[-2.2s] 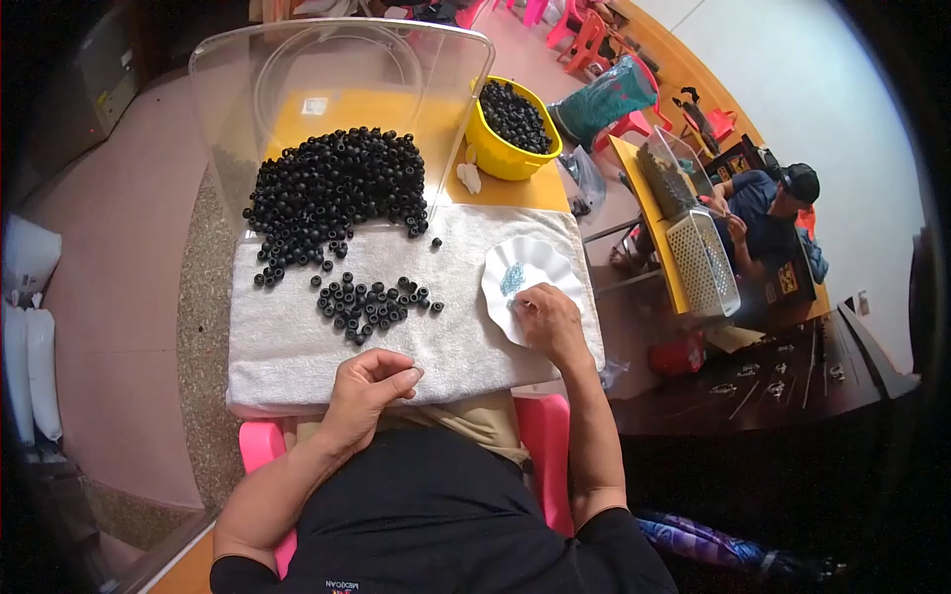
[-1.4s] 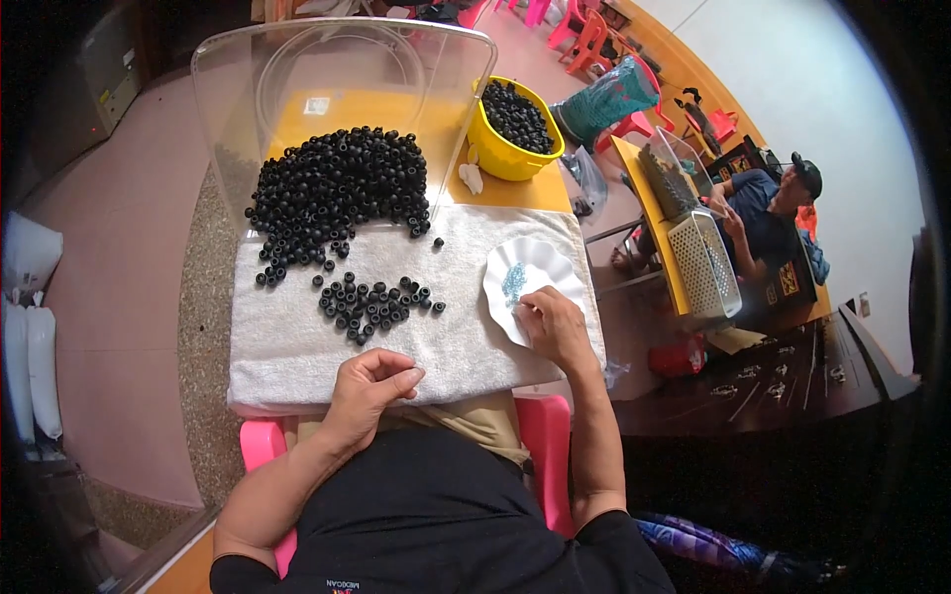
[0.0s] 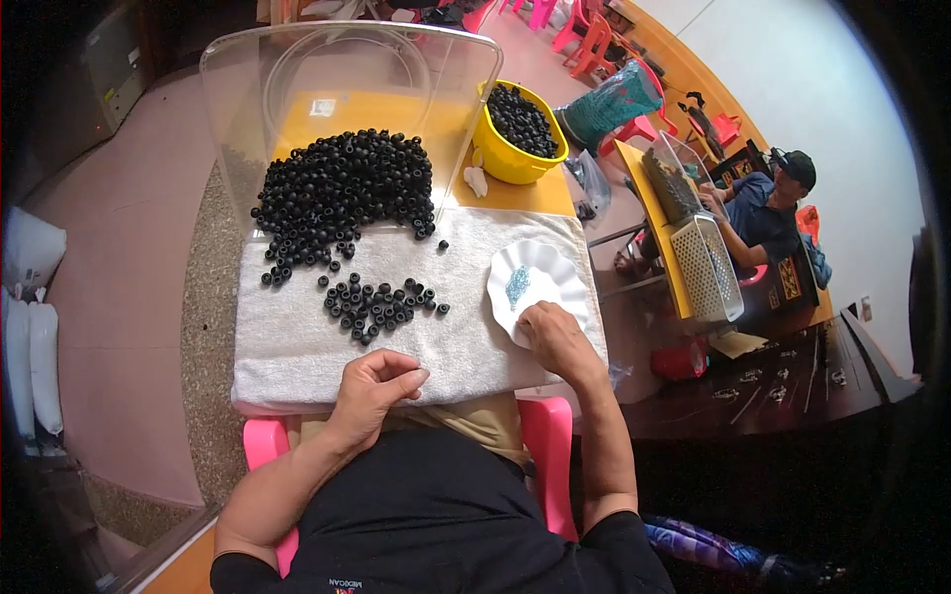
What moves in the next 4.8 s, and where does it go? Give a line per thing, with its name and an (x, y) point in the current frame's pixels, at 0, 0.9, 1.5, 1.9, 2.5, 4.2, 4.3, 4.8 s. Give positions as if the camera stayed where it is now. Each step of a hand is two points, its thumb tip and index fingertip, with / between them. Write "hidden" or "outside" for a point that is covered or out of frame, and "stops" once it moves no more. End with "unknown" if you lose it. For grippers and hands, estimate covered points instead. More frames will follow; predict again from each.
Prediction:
right hand: (527, 323)/(527, 324) (432, 363)/(428, 354) (433, 372)/(429, 367) (424, 301)/(419, 293) (369, 240)/(370, 235) (390, 256)/(381, 251) (390, 256)/(381, 252) (394, 267)/(390, 262)

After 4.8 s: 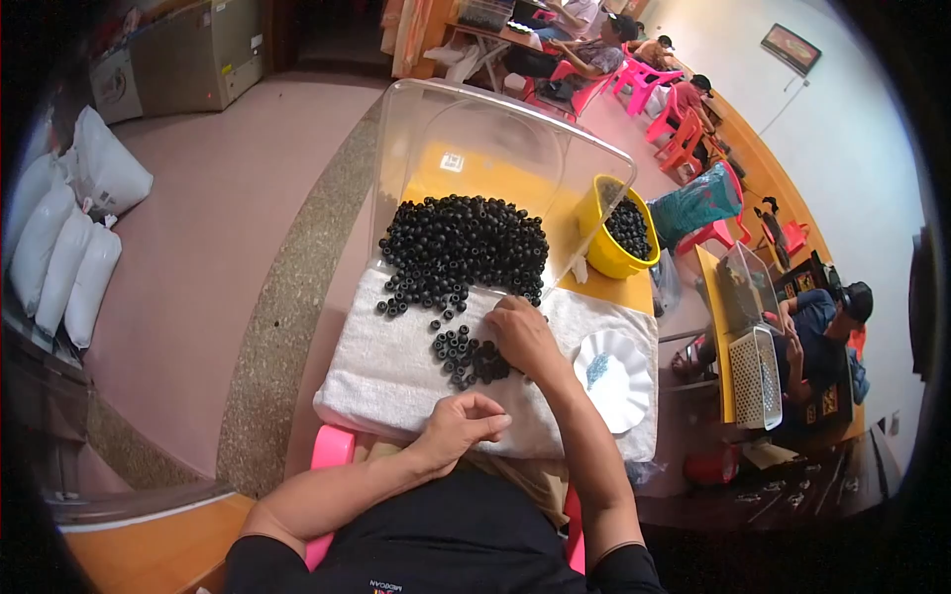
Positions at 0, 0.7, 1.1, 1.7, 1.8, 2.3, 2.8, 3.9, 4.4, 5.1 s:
right hand: (495, 327)/(492, 323) (496, 324)/(491, 321) (500, 329)/(495, 324) (513, 398)/(510, 392) (512, 411)/(509, 406) (513, 430)/(510, 422) (516, 426)/(512, 417) (508, 439)/(504, 418) (508, 439)/(513, 417) (643, 255)/(652, 245)

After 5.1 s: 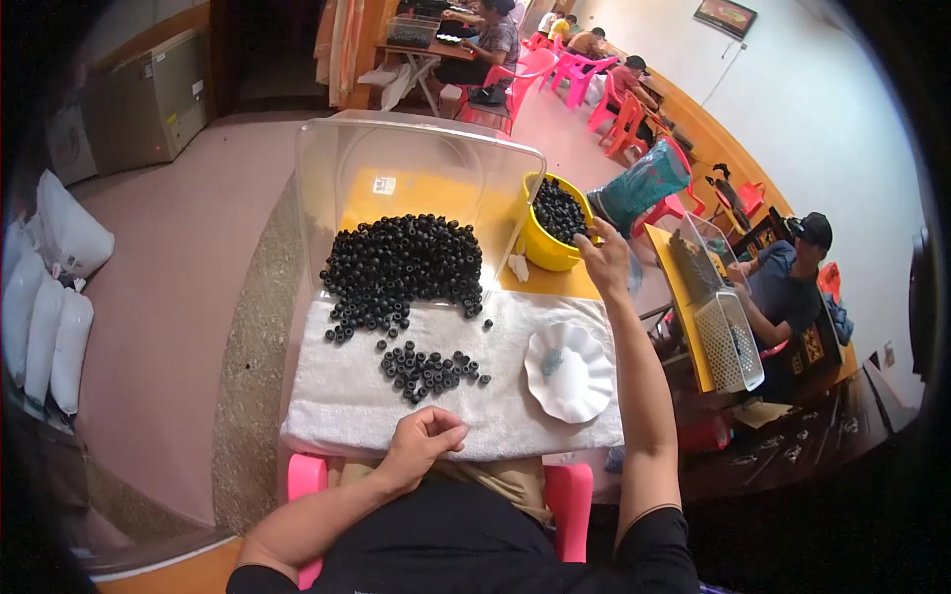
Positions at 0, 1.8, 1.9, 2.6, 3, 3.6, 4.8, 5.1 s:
small black ring bead: hidden (461, 411) (463, 413) (466, 425) (463, 428) (463, 426) (458, 394) (460, 387)
left hand: (465, 430)/(462, 426) (451, 410)/(453, 403) (452, 412)/(454, 405) (457, 426)/(456, 418) (458, 429)/(455, 419) (456, 427)/(454, 421) (451, 398)/(447, 393) (453, 389)/(449, 385)
right hand: (582, 242)/(591, 230) (463, 418)/(459, 400) (464, 421)/(460, 403) (466, 438)/(462, 413) (466, 439)/(463, 418) (469, 434)/(471, 419) (551, 381)/(550, 380) (553, 382)/(552, 379)

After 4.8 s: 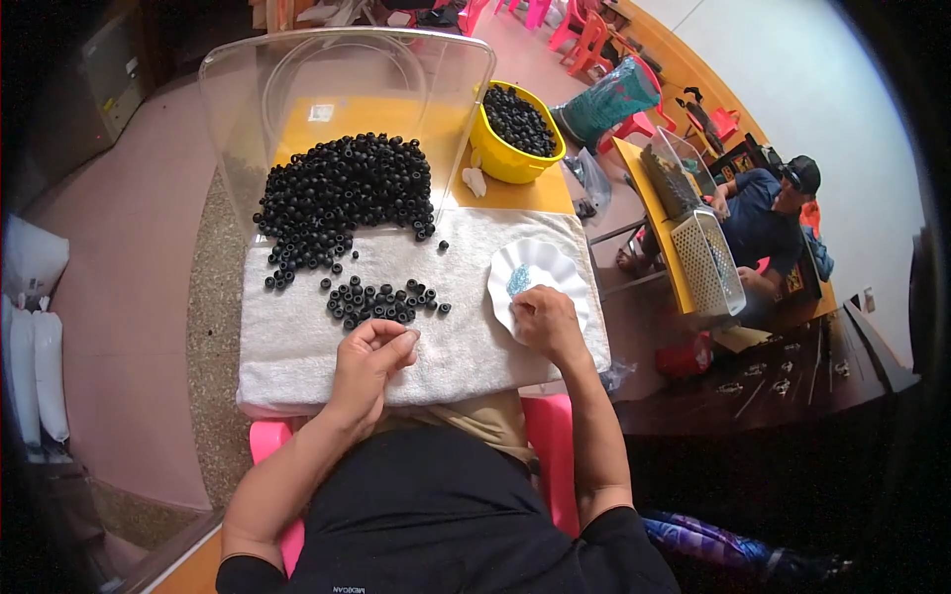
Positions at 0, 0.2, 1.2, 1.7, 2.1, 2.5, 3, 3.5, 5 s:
small black ring bead: (416, 333) (418, 325) hidden hidden hidden hidden hidden (442, 348) (439, 345)
left hand: (408, 338)/(404, 333) (410, 327)/(405, 323) (417, 327)/(413, 322) (418, 330)/(413, 324) (420, 331)/(415, 326) (422, 332)/(417, 327) (428, 339)/(426, 333) (434, 349)/(432, 344) (431, 345)/(434, 341)
right hand: (521, 308)/(519, 307) (523, 309)/(521, 305) (529, 317)/(526, 316) (530, 316)/(530, 316) (527, 318)/(526, 319) (525, 321)/(526, 323) (462, 342)/(462, 334) (447, 350)/(448, 347) (445, 349)/(445, 347)

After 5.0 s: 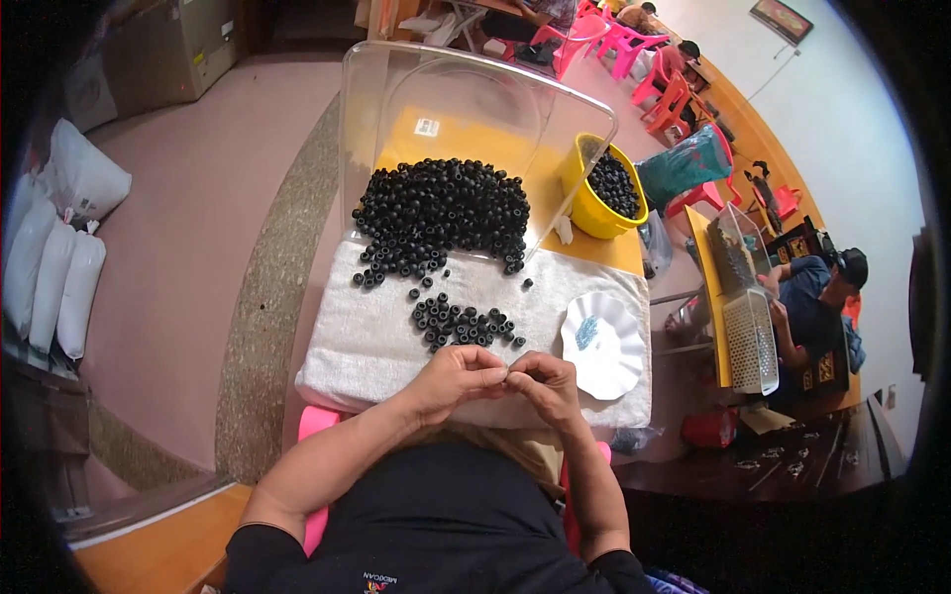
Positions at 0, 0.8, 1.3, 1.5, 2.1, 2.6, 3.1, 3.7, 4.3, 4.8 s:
left hand: (501, 371)/(504, 368) (500, 369)/(500, 365) (510, 381)/(513, 375) (513, 386)/(515, 381) (505, 379)/(508, 374) (499, 367)/(503, 361) (504, 374)/(503, 371) (492, 360)/(485, 355) (494, 363)/(488, 357) (500, 364)/(496, 361)
right hand: (510, 377)/(510, 376) (515, 364)/(511, 353) (452, 278)/(453, 274) (463, 279)/(460, 272) (504, 320)/(500, 319) (513, 366)/(512, 367) (511, 374)/(513, 374) (493, 375)/(500, 350) (495, 373)/(504, 351) (524, 366)/(533, 349)

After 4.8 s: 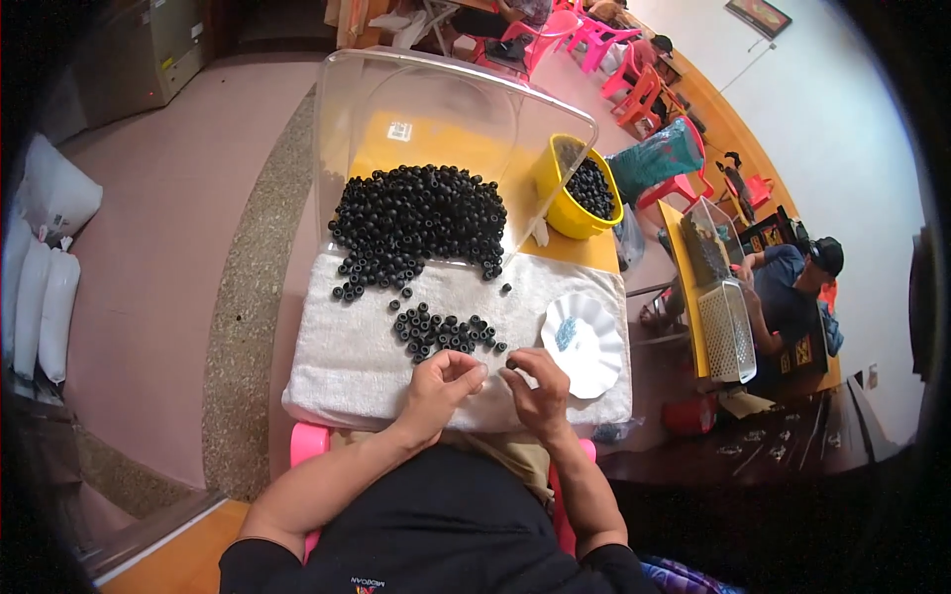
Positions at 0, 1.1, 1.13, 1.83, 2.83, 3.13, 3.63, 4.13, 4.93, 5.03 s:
right hand: (506, 371)/(514, 354) (428, 285)/(419, 273) (428, 286)/(419, 274) (444, 293)/(442, 285) (482, 384)/(487, 365) (483, 389)/(487, 368) (481, 390)/(484, 370) (585, 345)/(587, 339) (515, 372)/(512, 364) (501, 375)/(499, 371)

